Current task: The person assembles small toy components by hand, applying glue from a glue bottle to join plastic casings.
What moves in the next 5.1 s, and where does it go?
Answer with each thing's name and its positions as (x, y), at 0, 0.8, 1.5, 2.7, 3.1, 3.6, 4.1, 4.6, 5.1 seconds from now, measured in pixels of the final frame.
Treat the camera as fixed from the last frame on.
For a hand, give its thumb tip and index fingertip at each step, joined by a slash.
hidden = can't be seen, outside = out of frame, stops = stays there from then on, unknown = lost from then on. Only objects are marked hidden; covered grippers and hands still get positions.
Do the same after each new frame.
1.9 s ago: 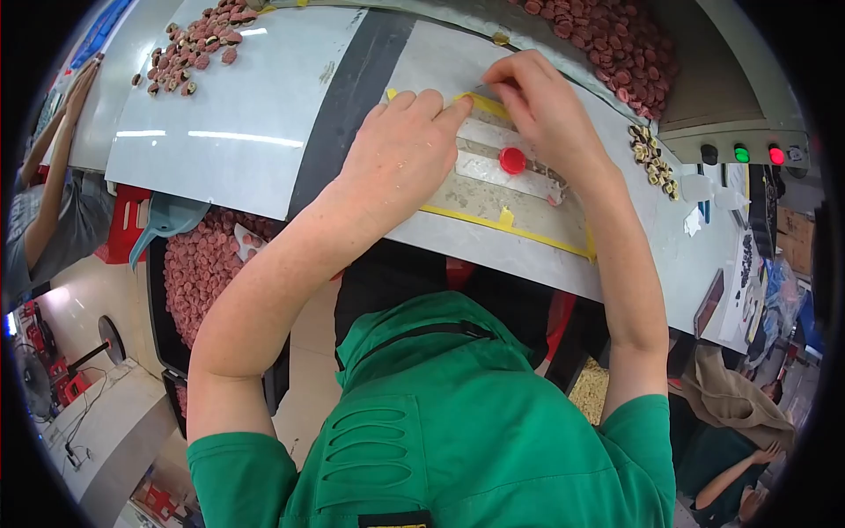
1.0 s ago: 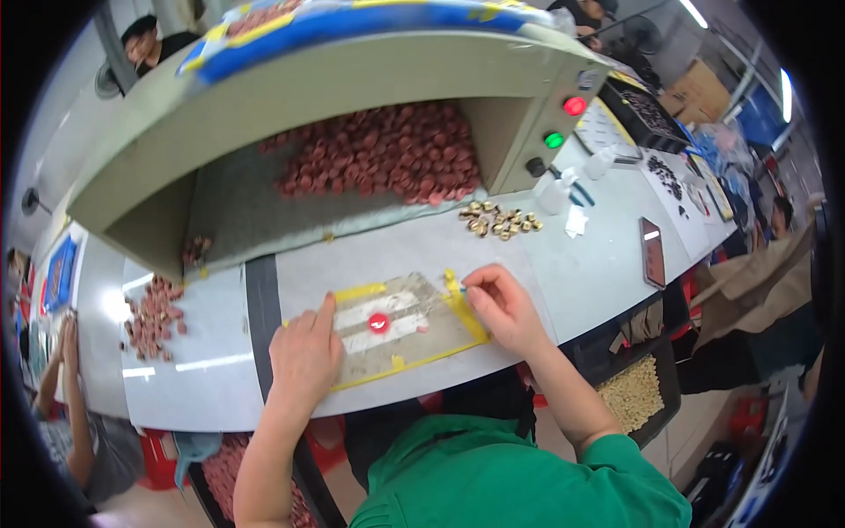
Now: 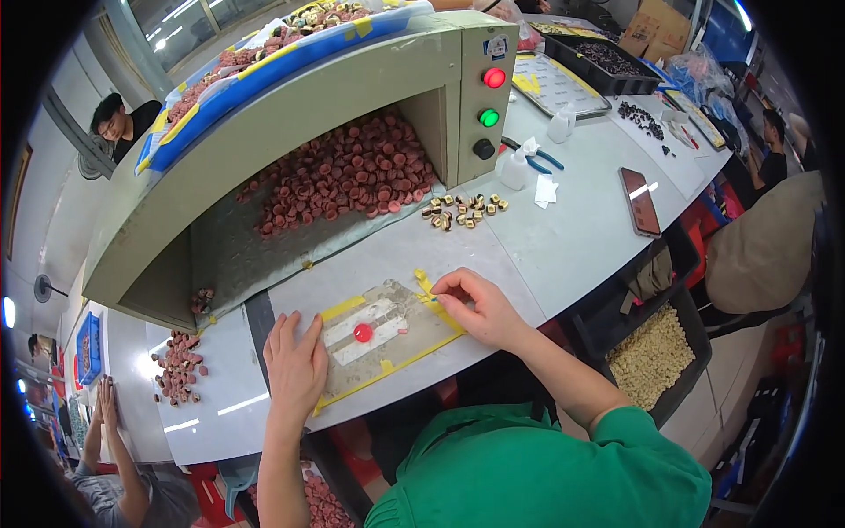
blue needle tip: (432, 297) (438, 301) (438, 301) (443, 310) (423, 322) stops
cream and brown toy piece: hidden hidden hidden hidden hidden hidden (437, 266) (395, 297) (364, 335)
left hand: (320, 347)/(321, 321) (318, 346)/(319, 320) (306, 346)/(308, 319) (292, 371)/(277, 350) (283, 376)/(273, 361) (375, 227)/(368, 208) (304, 278)/(303, 267) (319, 365)/(330, 339) (324, 366)/(329, 342)
right hand: (447, 301)/(441, 293) (451, 300)/(447, 294) (451, 299)/(446, 291) (462, 308)/(455, 291) (469, 255)/(464, 243) (462, 268)/(458, 262) (449, 268)/(438, 258) (406, 300)/(401, 289) (380, 334)/(371, 327)

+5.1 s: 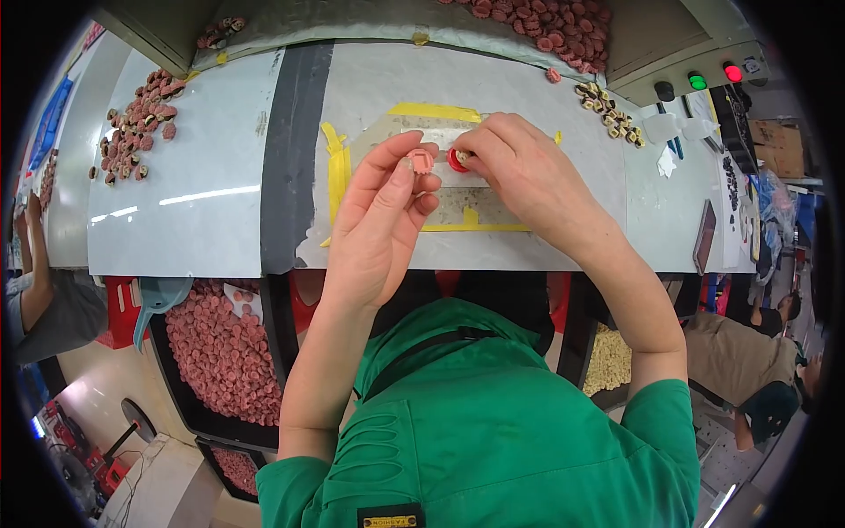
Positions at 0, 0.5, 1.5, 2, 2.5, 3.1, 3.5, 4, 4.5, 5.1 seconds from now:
pink plastic casing: (421, 161) (422, 162) (426, 165) (428, 166) (447, 180) (490, 211) (515, 230) hidden hidden hidden
cream and brown toy piece: (462, 156) (457, 157) (449, 162) (444, 165) (457, 183) (487, 211) (505, 229) hidden hidden hidden
pink plastic casing: (553, 75) (553, 75) (553, 75) (553, 75) (553, 75) (553, 75) (553, 75) (553, 75) (553, 75) (415, 51)
left hand: (400, 169)/(420, 137) (407, 173)/(420, 140) (386, 171)/(397, 135) (409, 171)/(430, 146) (438, 192)/(441, 147) (508, 222)/(481, 151) (498, 214)/(503, 176) (372, 160)/(373, 124) (468, 47)/(476, 30) (429, 61)/(425, 39)
right hand: (485, 167)/(481, 152) (481, 171)/(475, 154) (469, 167)/(473, 160) (468, 174)/(458, 152) (466, 197)/(470, 163) (490, 250)/(488, 208) (530, 237)/(504, 215) (555, 182)/(541, 149) (575, 96)/(579, 81) (577, 124)/(577, 109)

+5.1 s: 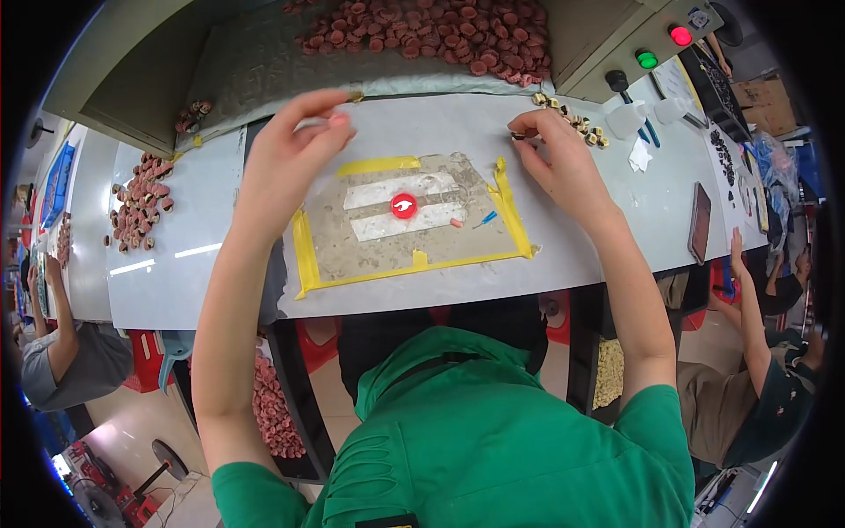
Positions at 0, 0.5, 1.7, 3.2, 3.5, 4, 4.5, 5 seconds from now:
pink plastic casing: (339, 121) (352, 231) (341, 229) (359, 233) (372, 241) (400, 253) (428, 266) (430, 264)
cream and brown toy piece: (518, 135) (481, 132) (404, 205) (370, 231) (386, 242) (410, 265) (419, 267) (425, 267)
left hand: (351, 129)/(351, 104) (357, 241)/(355, 206) (345, 243)/(345, 203) (358, 247)/(362, 219) (370, 255)/(362, 218) (418, 268)/(407, 204) (404, 264)/(414, 214) (416, 267)/(421, 219)
right hand: (523, 145)/(520, 130) (499, 133)/(480, 126) (424, 210)/(411, 197) (385, 240)/(374, 220) (389, 258)/(382, 225) (411, 291)/(403, 260) (440, 273)/(418, 254) (444, 272)/(422, 259)

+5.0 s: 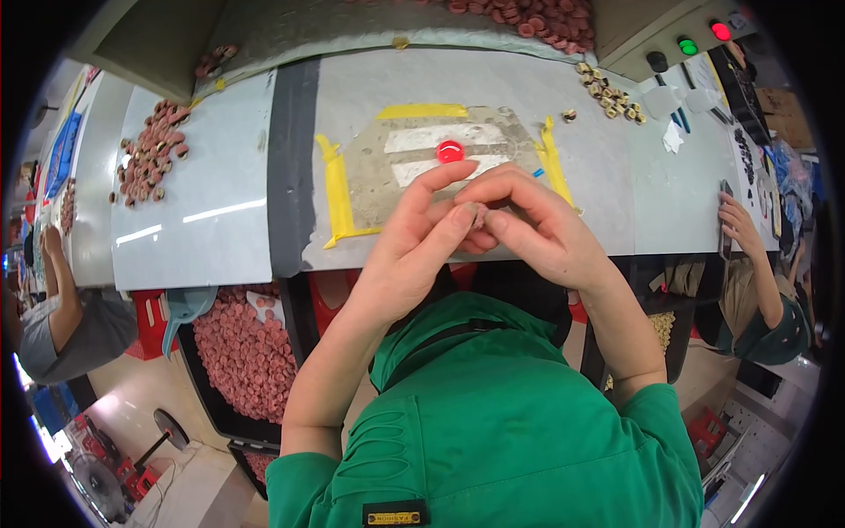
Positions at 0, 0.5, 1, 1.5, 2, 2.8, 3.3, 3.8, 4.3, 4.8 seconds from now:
pink plastic casing: hidden hidden hidden (345, 142) (401, 166) (403, 165) (403, 162) (414, 166) (419, 173) (436, 184)
cream and brown toy piece: (569, 115) (566, 116) (554, 117) (556, 117) (445, 154) (445, 160) (445, 161) (440, 155) (432, 171) (450, 202)
left hand: (465, 213)/(467, 166) (234, 118)/(229, 91) (406, 10)/outside (326, 150)/(340, 127) (381, 170)/(407, 146) (381, 173)/(397, 140) (377, 167)/(400, 136) (391, 171)/(410, 148) (408, 178)/(416, 146) (461, 194)/(447, 149)
right hand: (494, 221)/(470, 206) (573, 129)/(570, 111) (573, 113)/(564, 104) (567, 125)/(563, 112) (465, 158)/(456, 140) (471, 167)/(456, 152) (469, 166)/(456, 152) (457, 157)/(442, 143) (438, 187)/(435, 154) (453, 222)/(446, 192)

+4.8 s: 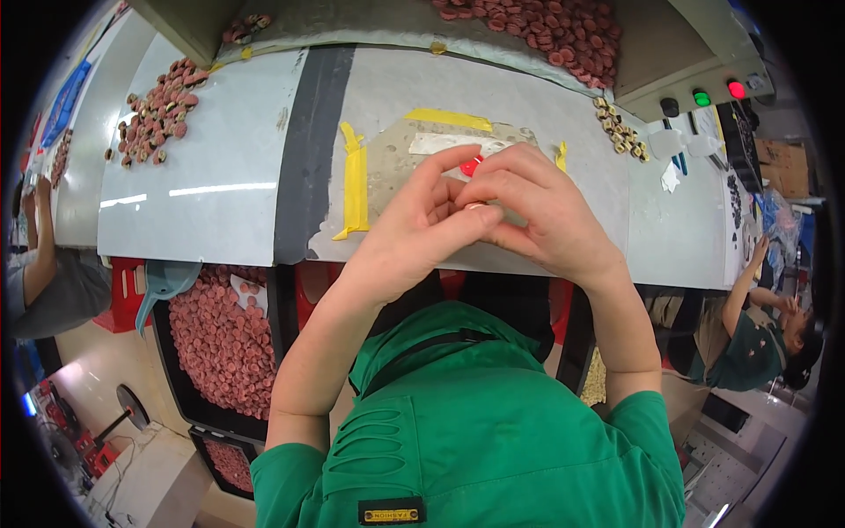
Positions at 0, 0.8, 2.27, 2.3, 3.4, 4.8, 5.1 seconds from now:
pink plastic casing: (467, 187) (488, 209) hidden hidden hidden hidden hidden
pink plastic casing: hidden hidden hidden hidden (379, 126) (434, 162) (431, 158)
cream and brown toy piece: hidden hidden hidden hidden (595, 157) (466, 161) (467, 159)
left hand: (492, 201)/(477, 156) (468, 195)/(478, 164) (231, 102)/(229, 80) (230, 103)/(228, 80) (387, 138)/(387, 103) (436, 172)/(439, 141) (434, 173)/(436, 141)
right hand: (477, 227)/(477, 197) (502, 218)/(492, 193) (580, 149)/(571, 126) (584, 146)/(575, 123) (603, 170)/(601, 153) (487, 172)/(480, 157) (489, 172)/(486, 158)

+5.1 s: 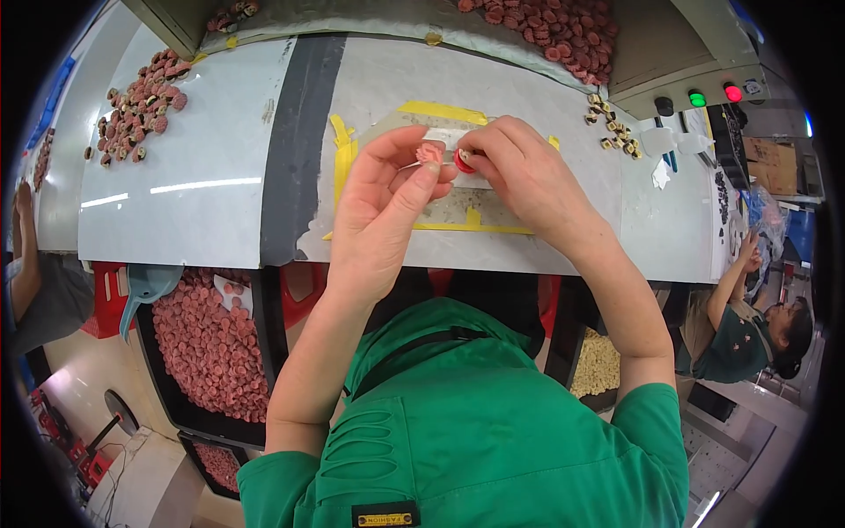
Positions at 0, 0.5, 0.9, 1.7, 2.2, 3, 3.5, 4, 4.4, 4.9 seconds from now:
pink plastic casing: (429, 153) (445, 160) (455, 166) (489, 205) (517, 215) hidden hidden hidden hidden hidden
cream and brown toy piece: (463, 154) (476, 151) (467, 167) (499, 206) (509, 215) hidden hidden hidden hidden hidden
pink plastic casing: hidden hidden hidden hidden hidden hidden hidden (448, 159) (425, 151) (427, 153)
cream and brown toy piece: hidden hidden hidden hidden hidden hidden (584, 138) (589, 143) (472, 155) (465, 157)
left hand: (434, 170)/(434, 135) (434, 164)/(440, 143) (449, 172)/(458, 154) (515, 213)/(483, 143) (507, 200)/(510, 170) (285, 47)/(295, 18) (455, 12)/outside (442, 164)/(449, 134) (412, 160)/(428, 128) (424, 163)/(430, 127)
right hand: (486, 168)/(484, 153) (490, 162)/(488, 148) (479, 180)/(474, 159) (496, 222)/(499, 189) (532, 222)/(509, 202) (600, 128)/(600, 118) (594, 137)/(591, 129) (597, 151)/(594, 135) (496, 166)/(489, 149) (491, 167)/(481, 150)

